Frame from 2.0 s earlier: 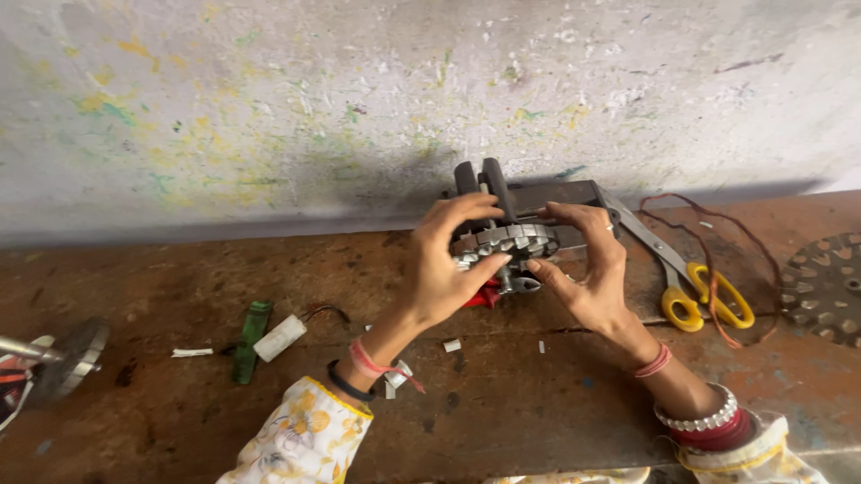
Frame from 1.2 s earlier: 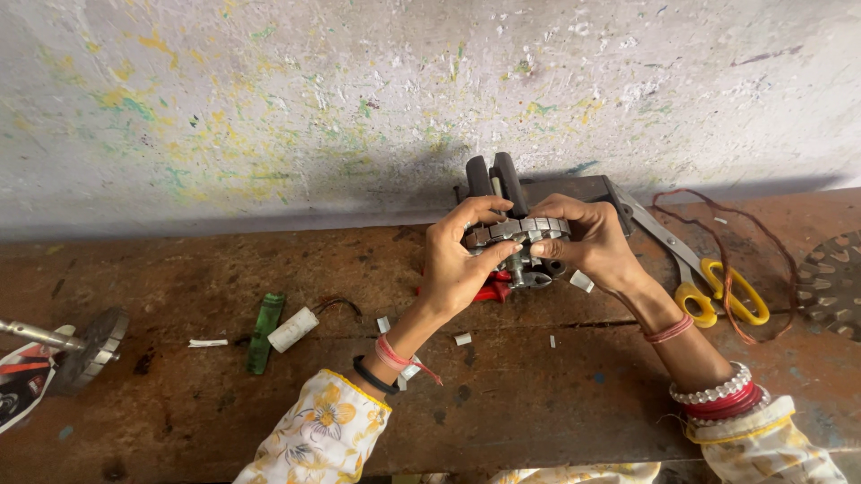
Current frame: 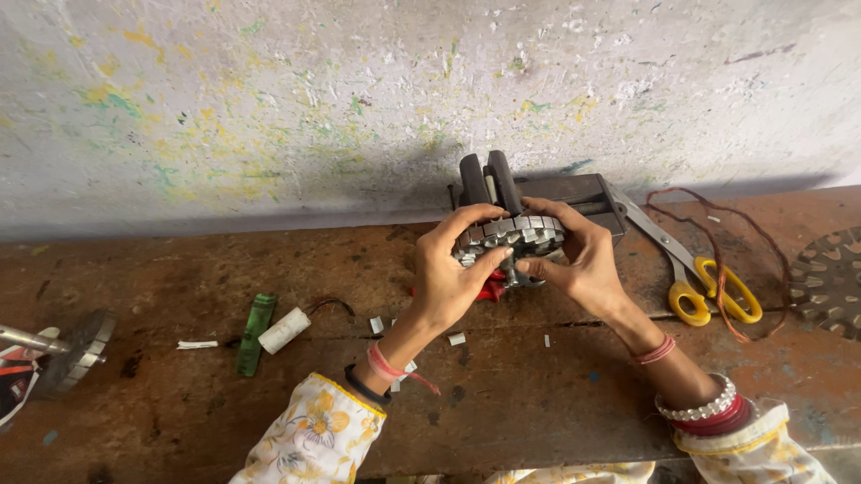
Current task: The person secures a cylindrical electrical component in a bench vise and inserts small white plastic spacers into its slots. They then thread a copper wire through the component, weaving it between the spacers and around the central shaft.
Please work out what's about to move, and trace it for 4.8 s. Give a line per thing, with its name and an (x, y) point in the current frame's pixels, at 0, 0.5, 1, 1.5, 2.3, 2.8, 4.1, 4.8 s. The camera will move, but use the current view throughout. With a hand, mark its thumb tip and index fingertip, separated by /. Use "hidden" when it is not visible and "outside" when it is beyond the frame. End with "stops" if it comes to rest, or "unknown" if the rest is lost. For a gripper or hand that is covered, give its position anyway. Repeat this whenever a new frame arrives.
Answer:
copper wire coil: (720, 262) (720, 262) (720, 262) (766, 272) (637, 171) (606, 254) (617, 237) (619, 283)
left hand: (506, 250)/(498, 214) (511, 247)/(503, 208) (510, 254)/(496, 202) (507, 267)/(494, 206) (516, 195)/(501, 138) (576, 175)/(580, 156) (549, 123)/(568, 123) (541, 160)/(548, 167)
right hand: (518, 267)/(527, 203) (528, 260)/(535, 206) (601, 194)/(598, 184) (705, 218)/(708, 237) (689, 163)/(681, 152) (632, 151)/(621, 135) (593, 138)/(592, 131) (550, 172)/(555, 195)

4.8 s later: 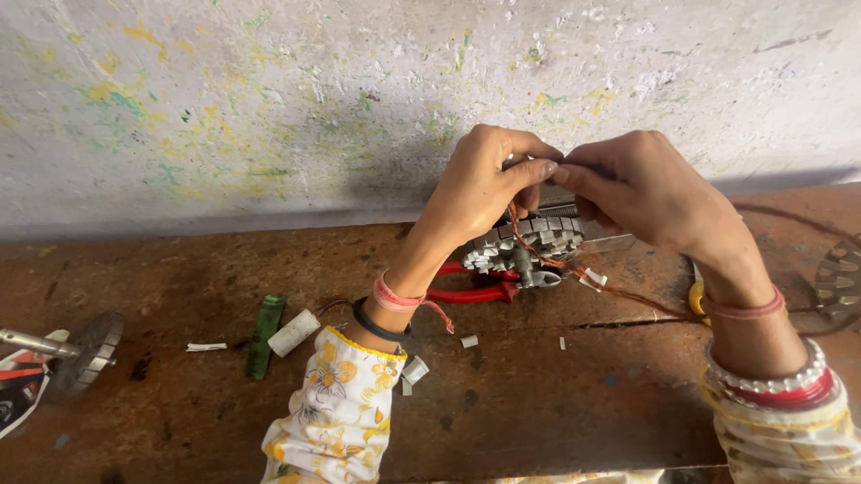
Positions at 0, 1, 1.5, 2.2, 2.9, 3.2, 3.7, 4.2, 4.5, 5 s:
copper wire coil: (632, 289) (579, 350) (569, 352) (556, 352) (554, 350) (544, 351) (541, 351) (541, 349) (537, 350) (543, 344)
left hand: (549, 162)/(557, 169) (558, 213)/(557, 214) (550, 214)/(552, 213) (554, 214)/(554, 212) (559, 221)/(560, 217) (557, 218)/(559, 218) (563, 220)/(562, 219) stops
right hand: (559, 175)/(564, 197) (561, 246)/(556, 263) (568, 250)/(559, 255) (563, 259)/(557, 268) (553, 255)/(583, 219) (563, 240)/(568, 225) (568, 246)/(568, 248) (565, 248)/(566, 248) (567, 248)/(566, 253) (563, 249)/(565, 260)

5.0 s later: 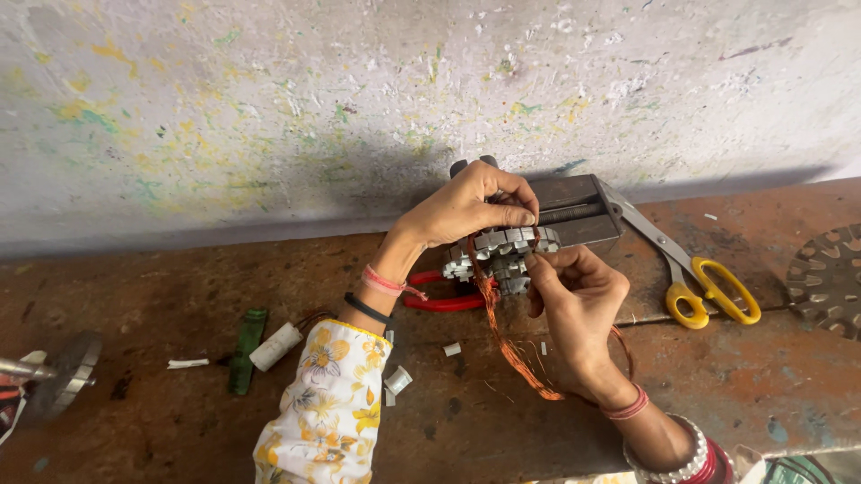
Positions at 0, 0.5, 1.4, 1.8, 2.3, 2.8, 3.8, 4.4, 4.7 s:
right hand: (535, 256)/(537, 267) (531, 245)/(547, 236) (543, 249)/(548, 235) (541, 248)/(544, 242) (536, 259)/(545, 252) stops

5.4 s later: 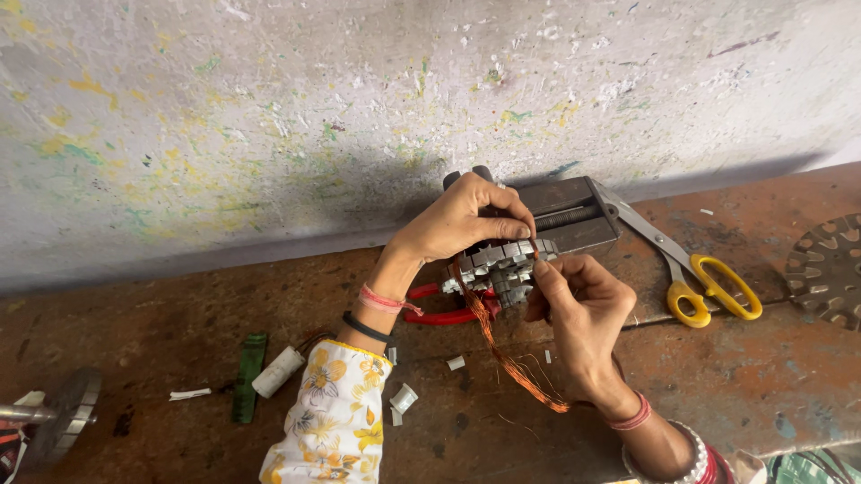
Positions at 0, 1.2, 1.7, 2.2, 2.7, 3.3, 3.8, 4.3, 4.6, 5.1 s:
left hand: (529, 236)/(531, 233) (517, 238)/(523, 233) (523, 239)/(535, 236) (528, 239)/(530, 236) (521, 239)/(525, 233) (517, 242)/(521, 233) (508, 238)/(511, 230) (513, 241)/(522, 231) stops
right hand: (543, 264)/(539, 274) (534, 270)/(528, 271) (539, 268)/(536, 272) (527, 273)/(529, 288) (525, 271)/(528, 289) (525, 270)/(524, 284) (529, 271)/(528, 284) (530, 279)/(528, 291) (533, 275)/(539, 276) (526, 271)/(529, 279)

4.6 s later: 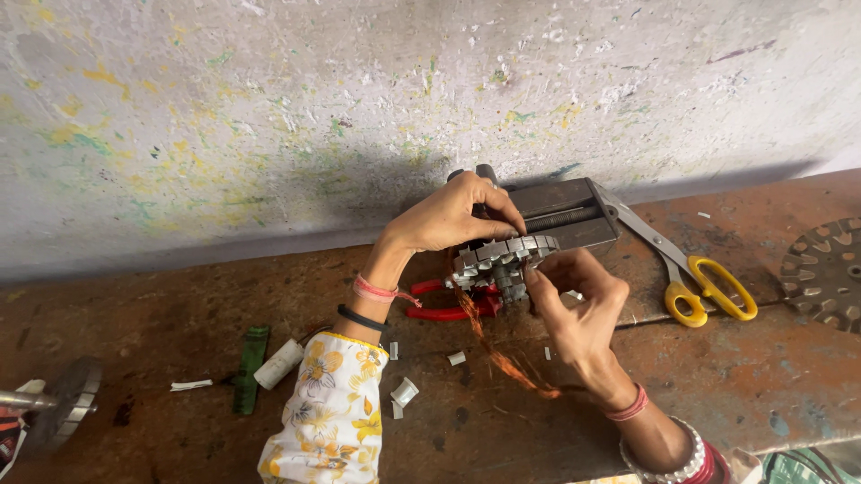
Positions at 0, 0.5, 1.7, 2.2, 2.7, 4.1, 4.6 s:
right hand: (534, 271)/(540, 271) (528, 266)/(531, 274) (527, 276)/(533, 269) (543, 276)/(541, 257) (526, 268)/(537, 249) (519, 275)/(526, 264) (536, 279)/(528, 259)

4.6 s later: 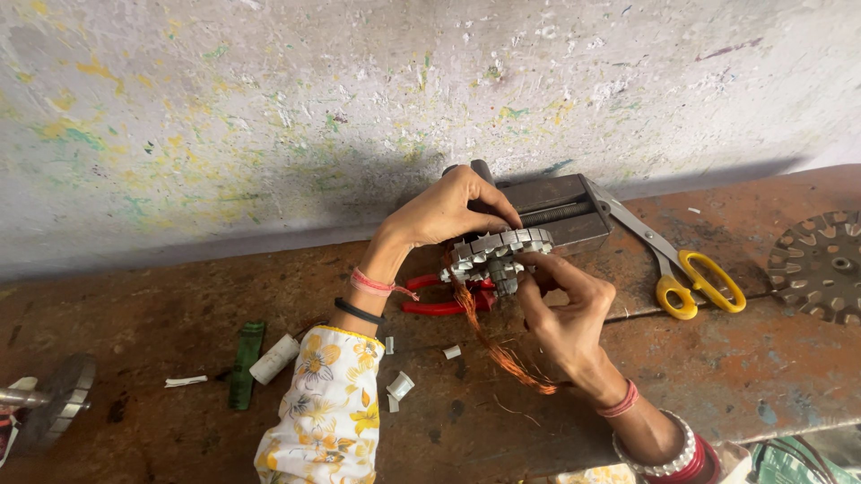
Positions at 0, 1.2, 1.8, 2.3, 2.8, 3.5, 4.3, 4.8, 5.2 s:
copper wire coil: (498, 350) (467, 285) (572, 332) (527, 355) (559, 334) (514, 302) (506, 299) (506, 298) (519, 333)
left hand: (505, 231)/(518, 221) (474, 212)/(478, 212) (474, 206)/(470, 205) (476, 202)/(478, 201) (494, 263)/(516, 230) (496, 237)/(499, 227) (506, 235)/(510, 223) (491, 238)/(496, 231) (489, 235)/(496, 225)
right hand: (530, 273)/(523, 253) (446, 293)/(476, 264) (465, 286)/(468, 274) (466, 275)/(448, 292) (513, 242)/(502, 271) (520, 262)/(516, 267) (505, 244)/(512, 227) (503, 265)/(516, 245) (504, 265)/(510, 258)

